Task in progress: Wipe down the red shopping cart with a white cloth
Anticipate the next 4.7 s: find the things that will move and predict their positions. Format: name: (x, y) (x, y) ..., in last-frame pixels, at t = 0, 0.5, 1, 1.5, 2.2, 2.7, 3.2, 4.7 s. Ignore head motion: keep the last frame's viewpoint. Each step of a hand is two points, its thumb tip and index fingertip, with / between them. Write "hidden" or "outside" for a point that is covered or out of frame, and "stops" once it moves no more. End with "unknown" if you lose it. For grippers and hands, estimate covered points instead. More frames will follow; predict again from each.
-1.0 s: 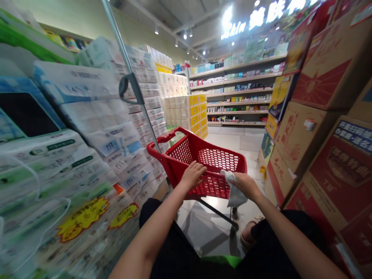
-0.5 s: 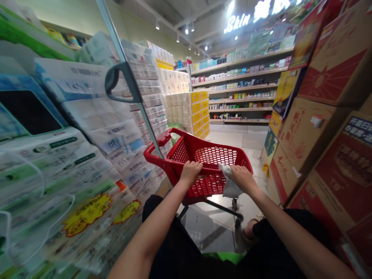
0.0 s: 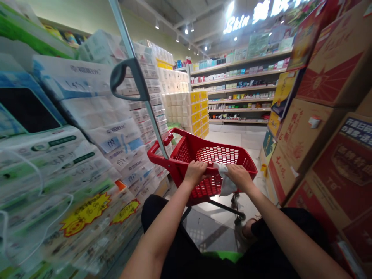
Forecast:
red shopping cart: (203, 166) (204, 165) (203, 165) (203, 164) (200, 163) (199, 164) (195, 165) (199, 166)
white cloth: (226, 179) (235, 181) (220, 180) (243, 183) (208, 179) (209, 187) (200, 188) (216, 193)
left hand: (209, 176)/(205, 169) (210, 176)/(205, 170) (210, 177)/(205, 170) (210, 177)/(204, 171) (200, 174)/(200, 167) (218, 178)/(215, 176) (206, 179)/(205, 174) (226, 186)/(225, 182)
right hand: (226, 173)/(228, 170) (232, 174)/(234, 172) (220, 174)/(222, 172) (242, 176)/(242, 173) (231, 177)/(232, 178) (222, 185)/(221, 177) (221, 187)/(217, 172) (223, 189)/(222, 171)

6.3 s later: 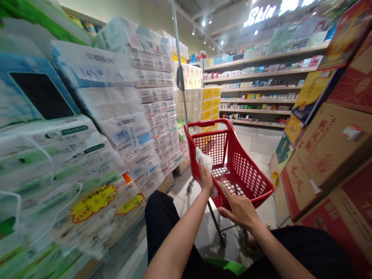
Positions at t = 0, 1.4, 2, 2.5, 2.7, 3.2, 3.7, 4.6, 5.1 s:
white cloth: (204, 162) (218, 188) (206, 182) (210, 180) (210, 188) (206, 192) (199, 177) (202, 191) (197, 179)
left hand: (206, 168)/(201, 159) (225, 199)/(227, 189) (211, 172)/(215, 172) (214, 172)/(217, 170) (216, 186)/(220, 185) (235, 199)/(233, 197) (210, 195)/(213, 191) (225, 203)/(222, 199) (205, 195)/(206, 193)
right hand: (219, 207)/(221, 183) (225, 202)/(228, 200) (228, 205)/(230, 200) (248, 202)/(256, 196) (240, 201)/(249, 197) (236, 199)/(237, 198) (229, 202)/(233, 198) (229, 202)/(231, 198) (225, 201)/(228, 197)

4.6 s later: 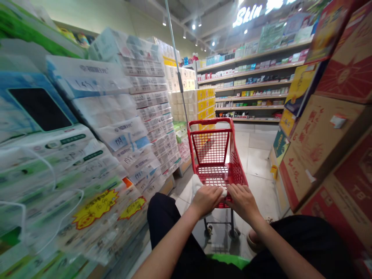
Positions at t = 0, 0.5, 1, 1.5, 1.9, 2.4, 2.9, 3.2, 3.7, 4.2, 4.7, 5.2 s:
red shopping cart: (216, 162) (215, 161) (215, 161) (214, 159) (212, 161) (213, 160) (211, 161) (208, 162) (209, 165) (210, 162) (213, 163) (217, 162)
white cloth: (201, 188) (195, 177) (220, 187) (209, 191) (216, 190) (215, 191) (238, 194) (225, 198) (212, 205) (226, 177) (228, 210) (236, 188)
left hand: (223, 197)/(220, 194) (203, 191)/(204, 190) (232, 201)/(230, 182) (208, 183)/(211, 175) (209, 185)/(208, 174) (215, 186)/(213, 186) (209, 185)/(209, 187) (197, 182)/(199, 184) (200, 183)/(198, 188) (207, 182)/(204, 187) (208, 183)/(205, 188) (216, 182)/(213, 187)
right hand: (227, 196)/(228, 192) (223, 196)/(226, 192) (236, 195)/(230, 179) (211, 192)/(209, 189) (221, 190)/(220, 188) (217, 192)/(215, 190) (235, 188)/(233, 187) (221, 190)/(223, 192) (206, 197)/(210, 198) (223, 166)/(223, 166) (215, 194)/(220, 194) (228, 177)/(228, 177)

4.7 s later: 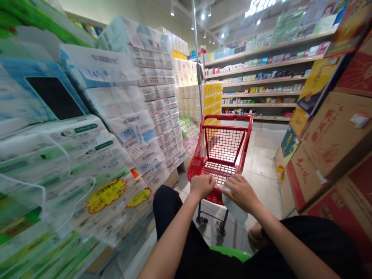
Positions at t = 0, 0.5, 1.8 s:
white cloth: (234, 205) (242, 185) (224, 200)
left hand: (213, 178)/(211, 183) (222, 178)/(218, 183) (210, 174)/(208, 178)
right hand: (221, 189)/(226, 190) (234, 173)/(234, 174) (220, 186)/(221, 184)

